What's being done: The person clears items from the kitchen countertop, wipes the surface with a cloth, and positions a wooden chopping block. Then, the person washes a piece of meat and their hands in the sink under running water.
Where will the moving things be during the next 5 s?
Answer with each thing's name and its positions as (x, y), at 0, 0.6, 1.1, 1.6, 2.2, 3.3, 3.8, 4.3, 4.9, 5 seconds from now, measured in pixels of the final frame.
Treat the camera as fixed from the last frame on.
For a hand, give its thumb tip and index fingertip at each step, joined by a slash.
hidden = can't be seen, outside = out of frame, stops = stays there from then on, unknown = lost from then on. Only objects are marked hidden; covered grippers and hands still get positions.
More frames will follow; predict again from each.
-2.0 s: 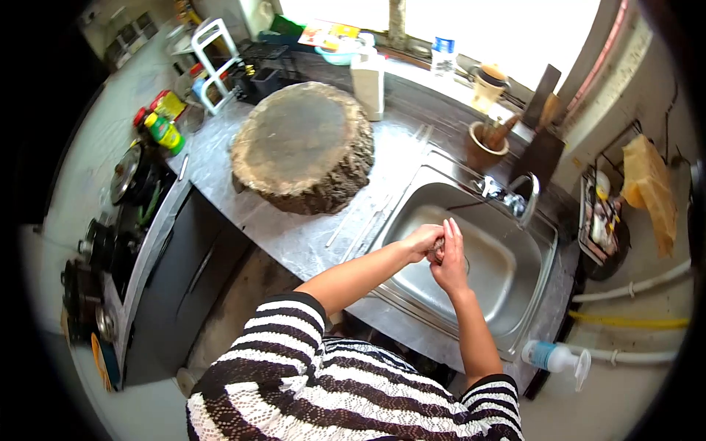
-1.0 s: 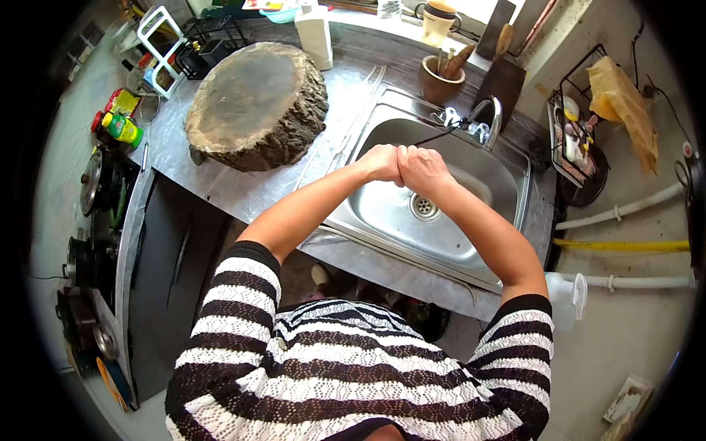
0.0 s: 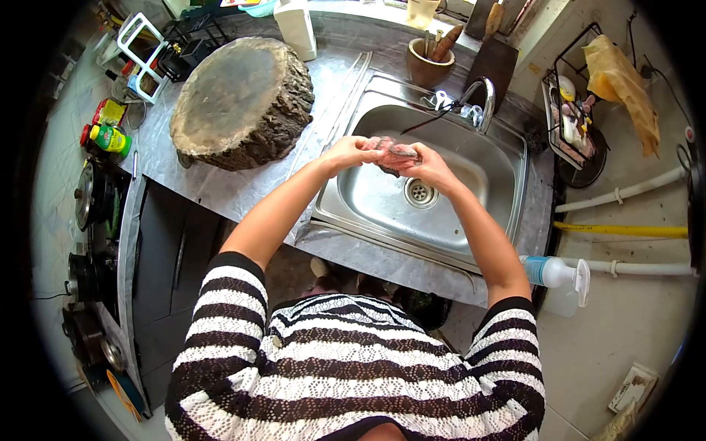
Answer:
pink cloth with grey trim: (393, 154) (436, 163) (459, 161) (433, 163) (413, 143) (423, 151) (504, 66) (480, 98) stops
chrome tap knob: (472, 115) (475, 112) (476, 110) (477, 110) (490, 109) (490, 109) (490, 109) hidden hidden hidden
left hand: (385, 156)/(380, 155) (431, 143)/(428, 146) (463, 138)/(468, 148) (436, 143)/(438, 149) (417, 107)/(416, 112) (381, 146)/(383, 144) (448, 47)/(452, 45) (430, 115)/(435, 116) (427, 114)/(458, 130) (441, 119)/(467, 133)
right hand: (402, 170)/(404, 155) (469, 125)/(484, 115) (477, 124)/(479, 110) (469, 132)/(476, 124) (439, 151)/(438, 150) (456, 159)/(458, 139) (559, 87)/(560, 82) (482, 145)/(488, 137) (474, 118)/(481, 104) (475, 119)/(481, 103)

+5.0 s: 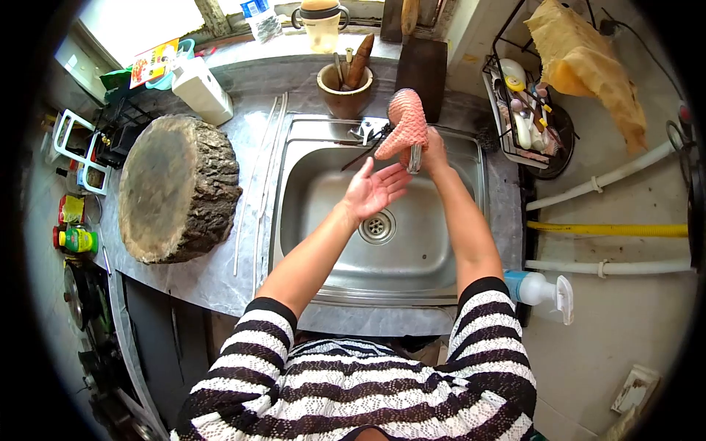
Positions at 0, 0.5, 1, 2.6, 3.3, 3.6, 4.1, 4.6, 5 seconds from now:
pink cloth with grey trim: (406, 122) (406, 122) (406, 122) (406, 122) (410, 134) (422, 211) (329, 220) (321, 224) (326, 288)
chrome tap knob: hidden (431, 142) hidden hidden hidden hidden (406, 151) stops
left hand: (370, 157)/(403, 164) (396, 163)/(403, 164) (412, 169)/(425, 175) (350, 233)/(356, 206) (380, 117)/(394, 119) (390, 228)/(402, 213) (365, 209)/(351, 212) (325, 197)/(349, 183) (335, 261)/(370, 279)
right hand: (411, 140)/(415, 119) (422, 143)/(429, 130) (414, 163)/(419, 152) (407, 240)/(406, 226) (452, 196)/(459, 174) (437, 206)/(429, 192) (310, 249)/(305, 224) (402, 211)/(362, 172) (389, 193)/(378, 171)

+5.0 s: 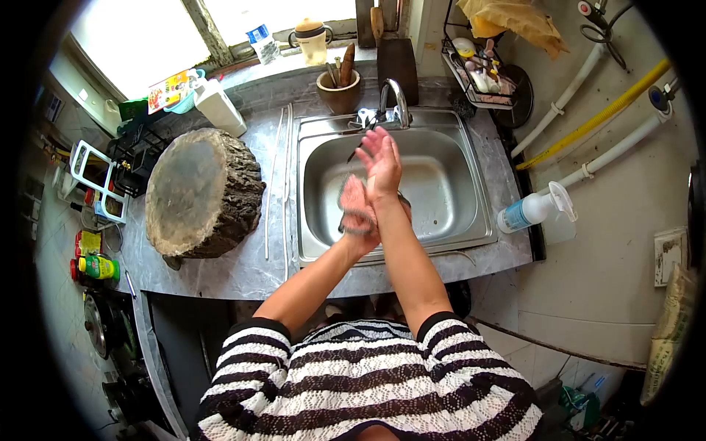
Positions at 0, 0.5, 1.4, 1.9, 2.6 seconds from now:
pink cloth with grey trim: (356, 206) (360, 206) (366, 182) (371, 138) (391, 104)
left hand: (360, 184)/(390, 191) (349, 174)/(373, 170) (339, 163)/(349, 165) (359, 161)/(361, 136) (377, 101)/(377, 82)
right hand: (390, 137)/(379, 129) (364, 169)/(364, 158) (391, 146)/(389, 141) (403, 97)/(401, 73) (432, 77)/(427, 67)

